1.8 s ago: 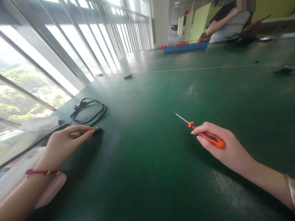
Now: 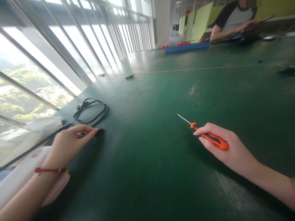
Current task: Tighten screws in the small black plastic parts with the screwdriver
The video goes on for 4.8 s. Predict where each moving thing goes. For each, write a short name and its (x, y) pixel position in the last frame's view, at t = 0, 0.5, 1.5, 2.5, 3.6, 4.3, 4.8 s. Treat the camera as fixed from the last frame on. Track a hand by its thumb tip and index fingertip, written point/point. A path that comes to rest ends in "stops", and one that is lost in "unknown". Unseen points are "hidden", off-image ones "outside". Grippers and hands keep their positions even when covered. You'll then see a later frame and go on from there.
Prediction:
orange and black screwdriver: (205, 133) (204, 134) (222, 137) (222, 133) (221, 137) stops
small black plastic part: (100, 131) (99, 130) (174, 119) (175, 122) (174, 122) stops
left hand: (99, 133)/(95, 134) (96, 134)/(98, 132) (175, 123)/(176, 121) (177, 124)/(177, 123) (177, 124)/(177, 124) (177, 125)/(177, 124) (175, 123)/(173, 123)
right hand: (200, 140)/(196, 139) (200, 140)/(196, 139) (213, 139)/(212, 136) (217, 136)/(222, 124) (212, 137)/(216, 130) (213, 141)/(218, 126) (214, 138)/(212, 133)

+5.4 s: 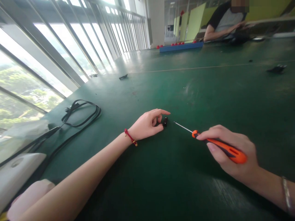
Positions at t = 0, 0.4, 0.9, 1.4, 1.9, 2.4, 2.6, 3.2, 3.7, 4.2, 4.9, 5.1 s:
orange and black screwdriver: (211, 141) (212, 142) (212, 144) (212, 141) (212, 142) (212, 136) (211, 139) (212, 139) (212, 140) (212, 140) (212, 137) (212, 135)
left hand: (161, 126)/(170, 116) (165, 123)/(167, 121) (168, 123)/(170, 122) (168, 124)/(170, 124) (168, 125)/(169, 126) (169, 124)/(169, 126) (169, 124)/(170, 126) (169, 125)/(169, 126) (170, 124)/(170, 125) stops
right hand: (208, 143)/(202, 142) (208, 143)/(203, 143) (205, 146)/(201, 145) (204, 141)/(203, 134) (202, 141)/(206, 132) (205, 142)/(214, 127) (203, 141)/(208, 131) (204, 141)/(208, 132) (204, 141)/(206, 132) (203, 141)/(204, 133) (204, 143)/(213, 124) (205, 139)/(212, 123)

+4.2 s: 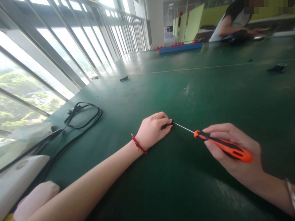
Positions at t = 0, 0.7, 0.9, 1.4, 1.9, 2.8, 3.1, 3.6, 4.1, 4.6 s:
orange and black screwdriver: (213, 141) (214, 138) (214, 136) (213, 143) (209, 139) (207, 139) (207, 140) (206, 139) (212, 141) (213, 141)
left hand: (171, 125)/(173, 124) (171, 125)/(172, 124) (171, 125)/(172, 124) (170, 124)/(172, 122) (169, 126)/(169, 117) (169, 123)/(171, 122) (169, 121)/(171, 120) (167, 122)/(170, 120) (167, 123)/(170, 124) (169, 124)/(170, 123)
right hand: (205, 142)/(206, 134) (206, 144)/(214, 125) (207, 140)/(213, 124) (207, 143)/(201, 138) (203, 141)/(198, 138) (201, 142)/(197, 138) (199, 143)/(196, 139) (199, 143)/(196, 139) (207, 143)/(202, 142) (207, 142)/(202, 141)

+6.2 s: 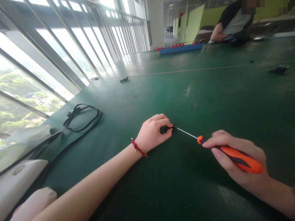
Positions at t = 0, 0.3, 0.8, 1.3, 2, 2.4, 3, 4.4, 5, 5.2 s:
orange and black screwdriver: (218, 148) (219, 149) (219, 148) (218, 143) (216, 148) (215, 145) (206, 138) (205, 132) (203, 134) (201, 134)
small black plastic part: (168, 128) (168, 129) (170, 130) (171, 129) (170, 130) (169, 129) (169, 123) (170, 127) (117, 133) (87, 145)
left hand: (170, 129)/(172, 130) (170, 130)/(172, 131) (172, 130)/(172, 131) (171, 129)/(171, 130) (172, 129)/(170, 130) (171, 128)/(170, 130) (168, 122)/(168, 122) (169, 134)/(170, 134) (118, 142)/(118, 139) (88, 151)/(85, 149)
right hand: (212, 147)/(206, 150) (212, 148)/(206, 150) (214, 148)/(207, 148) (215, 147)/(221, 137) (206, 149)/(208, 138) (211, 149)/(211, 143) (203, 145)/(199, 140) (200, 142)/(199, 138) (200, 143)/(196, 141) (199, 143)/(195, 141)

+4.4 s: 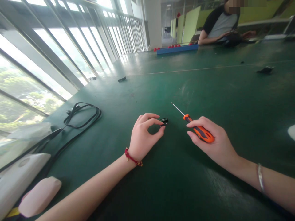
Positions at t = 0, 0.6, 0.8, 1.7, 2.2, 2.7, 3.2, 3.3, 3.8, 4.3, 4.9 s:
orange and black screwdriver: (195, 125) (193, 127) (191, 127) (190, 129) (190, 129) (190, 129) (189, 130) (189, 130) (191, 130) (200, 130) (202, 132)
small black plastic part: (164, 122) (116, 128) (87, 140) (87, 139) (88, 139) (88, 139) (87, 139) (88, 139) (91, 136) (164, 119) (163, 122)
left hand: (164, 128)/(164, 128) (117, 136)/(116, 133) (88, 145)/(85, 144) (87, 141)/(83, 141) (87, 144)/(84, 141) (86, 142)/(83, 142) (89, 140)/(85, 143) (89, 140)/(84, 143) (94, 139)/(91, 138) (166, 121)/(169, 120) (166, 123)/(168, 123)
right hand: (190, 134)/(189, 130) (190, 135)/(187, 133) (189, 135)/(186, 133) (189, 136)/(186, 135) (188, 136)/(185, 135) (189, 137)/(185, 136) (189, 137)/(185, 136) (189, 137)/(185, 136) (189, 138)/(186, 135) (198, 133)/(198, 130) (201, 135)/(200, 132)

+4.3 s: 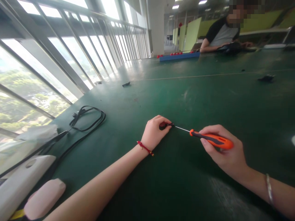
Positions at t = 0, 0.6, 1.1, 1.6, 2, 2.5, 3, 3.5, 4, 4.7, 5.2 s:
orange and black screwdriver: (204, 137) (206, 139) (206, 139) (207, 137) (206, 141) (206, 135) (206, 137) (207, 142) (207, 137) (210, 140) (209, 142)
right hand: (202, 140)/(202, 137) (205, 142)/(204, 138) (204, 140)/(203, 139) (205, 141)/(208, 132) (204, 143)/(207, 132) (204, 141)/(207, 130) (202, 142)/(205, 132) (202, 142)/(199, 140) (202, 139)/(199, 137) (206, 140)/(202, 140) (203, 142)/(207, 132)

